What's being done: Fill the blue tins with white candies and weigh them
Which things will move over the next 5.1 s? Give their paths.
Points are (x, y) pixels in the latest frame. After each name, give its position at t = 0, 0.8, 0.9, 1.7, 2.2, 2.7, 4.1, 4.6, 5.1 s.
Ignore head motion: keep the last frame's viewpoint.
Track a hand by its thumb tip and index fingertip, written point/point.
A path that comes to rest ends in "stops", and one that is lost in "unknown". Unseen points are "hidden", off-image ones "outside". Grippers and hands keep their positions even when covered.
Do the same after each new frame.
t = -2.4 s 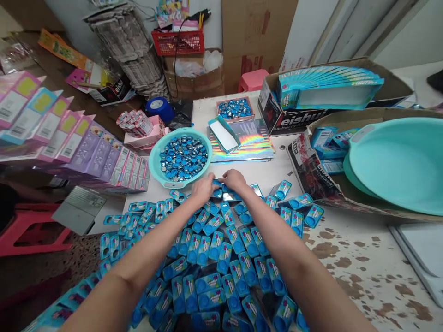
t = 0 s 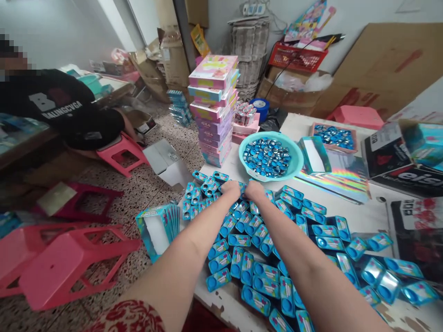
handful of small round blue tins: hidden hidden hidden hidden (269, 165) (263, 171) (242, 212) (229, 209) (239, 212)
right hand: (245, 197)/(246, 192) (244, 195)/(244, 189) (238, 191)/(236, 184) (258, 160)/(264, 158) (261, 167)/(265, 165) (260, 162)/(257, 167) (238, 199)/(235, 203) (231, 211)/(229, 204) (236, 206)/(237, 215)

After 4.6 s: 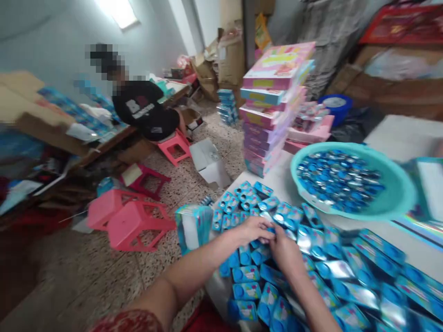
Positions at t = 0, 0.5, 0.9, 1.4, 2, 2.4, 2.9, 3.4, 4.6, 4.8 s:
handful of small round blue tins: (271, 231) (289, 247) (295, 253) (296, 246) (268, 235) (276, 240) (276, 240) (283, 259) (277, 247) (274, 244)
left hand: (284, 239)/(277, 232) (250, 224)/(251, 221) (240, 192)/(240, 186) (252, 192)/(250, 184) (270, 227)/(267, 223) (247, 197)/(245, 191) (250, 199)/(249, 196) unknown
right hand: (274, 235)/(272, 225) (285, 239)/(284, 248) (292, 241)/(283, 241) (296, 233)/(282, 223) (271, 222)/(263, 216) (271, 230)/(271, 224) (269, 226)/(274, 224) (278, 245)/(283, 243) (276, 234)/(278, 234) (273, 231)/(274, 236)

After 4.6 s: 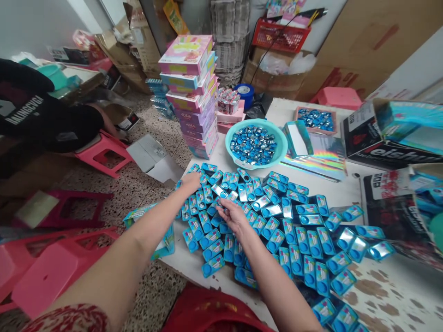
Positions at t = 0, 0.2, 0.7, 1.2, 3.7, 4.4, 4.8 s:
handful of small round blue tins: hidden hidden hidden hidden (260, 149) (209, 226) (210, 221)
left hand: (201, 187)/(199, 180) (214, 205)/(216, 195) (208, 198)/(207, 194) (216, 207)/(219, 195) (184, 195)/(180, 189) (206, 221)/(209, 219) (184, 201)/(185, 199)
right hand: (220, 199)/(221, 199) (217, 198)/(219, 202) (222, 202)/(222, 200) (222, 203)/(224, 206) (253, 145)/(253, 151) (204, 208)/(206, 216) (206, 207)/(204, 212)

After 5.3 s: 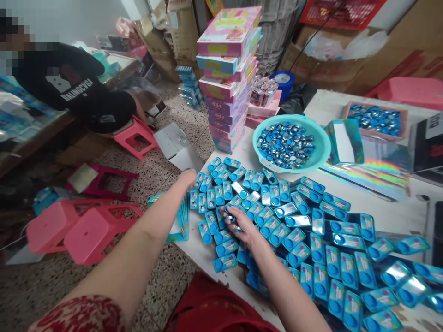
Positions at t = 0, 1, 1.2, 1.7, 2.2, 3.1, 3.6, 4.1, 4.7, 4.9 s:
handful of small round blue tins: (230, 219) (231, 225) (235, 222) (238, 217) (236, 214) (229, 229) (224, 237) (221, 238) (229, 233) (223, 228)
left hand: (196, 186)/(197, 183) (211, 201)/(210, 197) (212, 204)/(211, 199) (209, 203)/(211, 197) (209, 202)/(211, 198) (209, 195)/(210, 196) (220, 224)/(221, 224) (208, 223)/(210, 222) (200, 205)/(201, 200) (222, 226)/(217, 222)
right hand: (225, 206)/(222, 208) (225, 211)/(223, 210) (229, 210)/(228, 209) (233, 204)/(232, 203) (231, 201)/(229, 202) unknown

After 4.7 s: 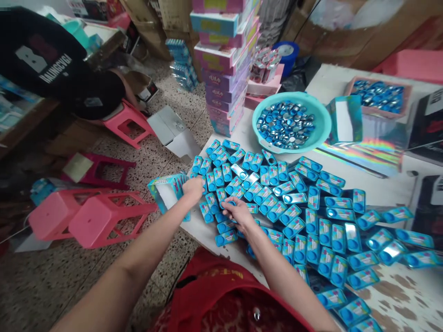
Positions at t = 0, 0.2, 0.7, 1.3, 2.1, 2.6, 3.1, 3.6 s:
handful of small round blue tins: (229, 211) (223, 207) (234, 205) (240, 192) hidden hidden hidden hidden
left hand: (201, 187)/(201, 183) (222, 205)/(218, 202) (191, 184)/(191, 178) (193, 188)/(193, 182) (199, 187)/(195, 189) (250, 140)/(252, 139) unknown
right hand: (221, 201)/(225, 201) (213, 205)/(219, 205) (233, 194)/(232, 196) (239, 183)/(239, 184) (285, 119)/(286, 118) (312, 190)/(309, 187) (303, 203)/(297, 200) (270, 157)/(273, 156)

